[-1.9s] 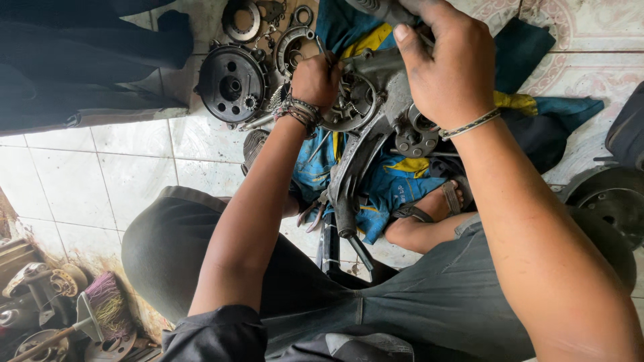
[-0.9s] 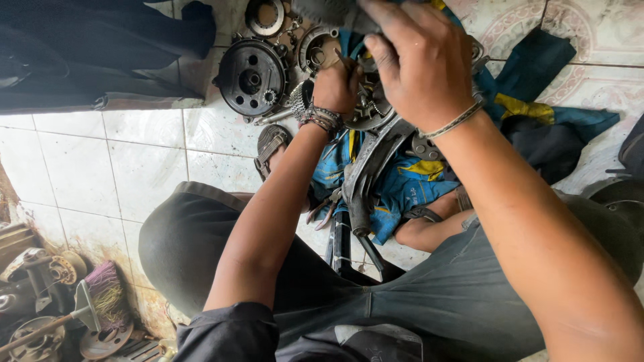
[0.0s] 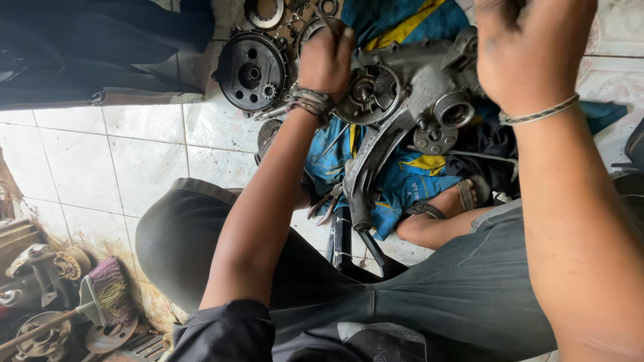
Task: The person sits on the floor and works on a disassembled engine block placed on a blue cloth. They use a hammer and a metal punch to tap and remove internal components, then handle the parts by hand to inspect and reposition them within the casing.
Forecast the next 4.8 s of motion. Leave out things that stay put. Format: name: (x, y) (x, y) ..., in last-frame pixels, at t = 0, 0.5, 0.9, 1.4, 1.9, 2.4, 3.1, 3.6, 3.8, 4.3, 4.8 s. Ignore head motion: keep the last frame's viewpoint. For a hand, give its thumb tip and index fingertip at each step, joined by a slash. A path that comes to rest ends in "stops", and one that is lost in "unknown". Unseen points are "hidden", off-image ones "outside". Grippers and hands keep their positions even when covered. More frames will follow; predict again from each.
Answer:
grey-handled screwdriver: (473, 53) (549, 92) (490, 154) stops
long metal punch rod: (328, 24) (330, 62) (354, 62) (349, 59) (352, 61) (359, 65) (325, 62) (354, 105) (361, 141) (410, 83) (415, 82)
grey aluminium engine casing: (408, 101) (408, 101) (416, 99) (414, 93) (409, 91) (405, 95) (402, 93) (391, 87) stops
left hand: (350, 33)/(351, 43) (346, 77)/(328, 73) (359, 77)/(340, 74) (343, 85)/(336, 74) (346, 84)/(341, 76) (345, 86)/(344, 80) (331, 85)/(324, 77) (354, 120)/(358, 124) (380, 133)/(381, 129) (419, 96)/(432, 75) (424, 91)/(431, 74)
right hand: outside/(492, 11) (553, 110)/(566, 109) (499, 78)/(490, 105) (440, 59)/(471, 52) (362, 92)/(354, 116) (370, 95)/(369, 107) (375, 105)/(377, 99) (381, 102)/(381, 101) (386, 107)/(388, 100) (443, 78)/(444, 75) (447, 75)/(452, 72)

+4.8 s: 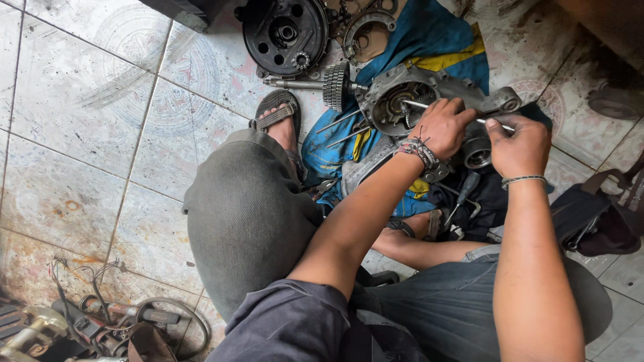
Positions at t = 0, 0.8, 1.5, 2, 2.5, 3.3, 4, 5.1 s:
grey-handled screwdriver: (465, 193) (465, 193) (522, 165) (513, 157) (536, 175) (539, 175) (553, 171) (527, 164)
long metal punch rod: (458, 115) (458, 113) (453, 123) (456, 124) (456, 125) (452, 120) (491, 123) (451, 122)
left hand: (465, 126)/(476, 114) (472, 121)/(470, 114) (465, 131)/(462, 126) (466, 134)/(465, 127) (470, 131)/(468, 126) (466, 129)/(458, 127) (505, 134)/(504, 126) (466, 128)/(456, 127)
right hand: (491, 121)/(492, 120) (503, 173)/(502, 173) (520, 153)/(535, 156) (502, 153)/(520, 143) (533, 166)/(557, 168) (511, 152)/(538, 149) (539, 162)/(558, 159) (509, 153)/(545, 149)

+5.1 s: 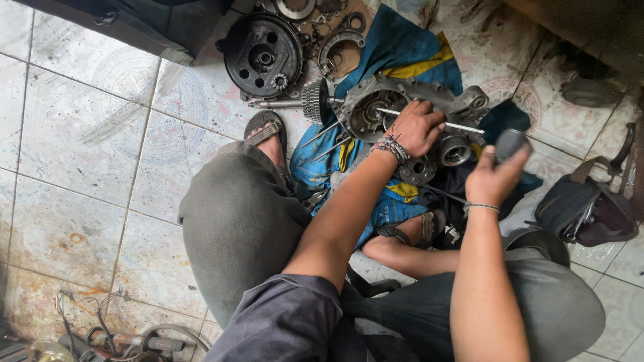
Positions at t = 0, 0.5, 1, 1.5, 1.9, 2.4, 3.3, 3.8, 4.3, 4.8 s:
grey-handled screwdriver: (505, 151) (544, 158) hidden hidden hidden hidden hidden hidden hidden hidden
long metal punch rod: (431, 120) (448, 115) (430, 166) (406, 166) (389, 167) stops
curved metal brake shoe: (333, 40) (333, 40) (333, 40) (333, 40) (333, 40) (333, 40) (336, 4) outside outside outside
curved metal brake shoe: hidden hidden hidden hidden hidden hidden hidden (334, 29) (335, 25) outside
left hand: (445, 124)/(437, 124) (462, 126)/(458, 123) (441, 173)/(437, 167) (404, 187)/(396, 181) (364, 41)/(356, 11) (298, 10)/(285, 11) (336, 15)/(312, 12) outside outside outside
right hand: (491, 144)/(525, 136) (537, 144)/(567, 149) (451, 151)/(461, 157) (467, 147)/(469, 151) (471, 111)/(483, 104) (360, 17)/(368, 8) (365, 8)/(367, 9) (360, 20)/(364, 13) (359, 19)/(361, 13) outside

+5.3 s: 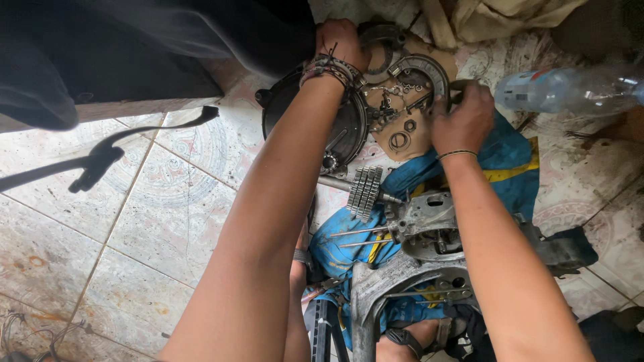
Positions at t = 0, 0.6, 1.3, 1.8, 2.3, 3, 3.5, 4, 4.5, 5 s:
curved metal brake shoe: (380, 32) (393, 35) (384, 40) hidden hidden (392, 7) stops
curved metal brake shoe: (427, 66) (452, 72) stops
small metal engine part: hidden hidden hidden hidden (549, 293) (552, 357) (573, 360) (566, 360) (570, 351) (570, 348)
left hand: (371, 48)/(347, 33) (368, 55)/(370, 25) (361, 61)/(369, 25) (399, 124)/(397, 99) outside/(489, 304) outside/(537, 352) outside/(554, 343) outside/(555, 350) outside/(562, 352) (567, 352)/(556, 332)
right hand: (438, 97)/(449, 91) (402, 104)/(389, 90) (393, 101)/(394, 97) (406, 165)/(408, 162) (547, 300)/(531, 284) (558, 357)/(545, 360) outside outside/(575, 354) (584, 358)/(575, 346) (579, 361)/(583, 351)

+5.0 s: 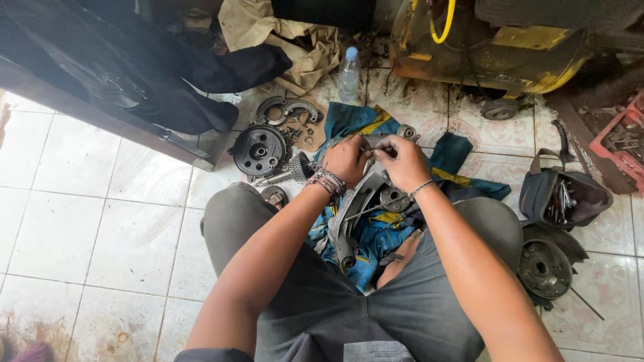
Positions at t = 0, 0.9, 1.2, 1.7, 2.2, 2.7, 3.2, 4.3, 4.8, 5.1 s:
small metal engine part: (371, 150) (374, 149) (373, 153) (364, 146) (376, 146) (353, 157) hidden hidden hidden hidden
left hand: (370, 152)/(366, 150) (373, 149)/(369, 146) (350, 149)/(348, 146) (333, 155)/(330, 150) (334, 157)/(332, 150) (333, 156)/(335, 149) (335, 157)/(337, 149) (332, 157)/(336, 150) (333, 156)/(336, 151) (336, 149)/(333, 139)
right hand: (378, 152)/(375, 147) (380, 149)/(377, 149) (373, 153)/(373, 153) (360, 151)/(364, 150) (373, 149)/(376, 149) (352, 155)/(353, 156) (351, 156)/(353, 156) (352, 157)/(351, 156) (360, 154)/(356, 151) (376, 140)/(376, 142)

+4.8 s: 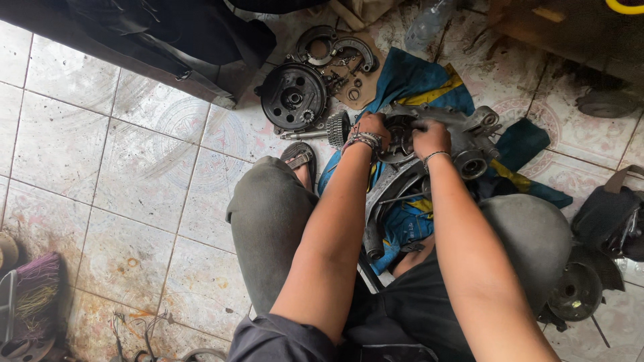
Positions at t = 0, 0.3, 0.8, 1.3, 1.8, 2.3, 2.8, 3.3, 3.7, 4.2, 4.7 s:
left hand: (382, 128)/(385, 120) (388, 123)/(386, 106) (453, 113)/(461, 92) (384, 141)/(375, 138) (381, 171)/(378, 145) (392, 162)/(381, 134) (394, 163)/(388, 135) (393, 163)/(390, 137) (395, 165)/(387, 138) (395, 164)/(386, 138) (396, 157)/(390, 131)
right hand: (415, 132)/(411, 125) (448, 129)/(446, 128) (490, 174)/(502, 163) (478, 170)/(482, 163) (460, 158)/(464, 155) (432, 157)/(431, 152) (412, 155)/(409, 141) (405, 151)/(400, 136) (405, 149)/(397, 139) (402, 153)/(397, 138) (384, 155)/(385, 141)

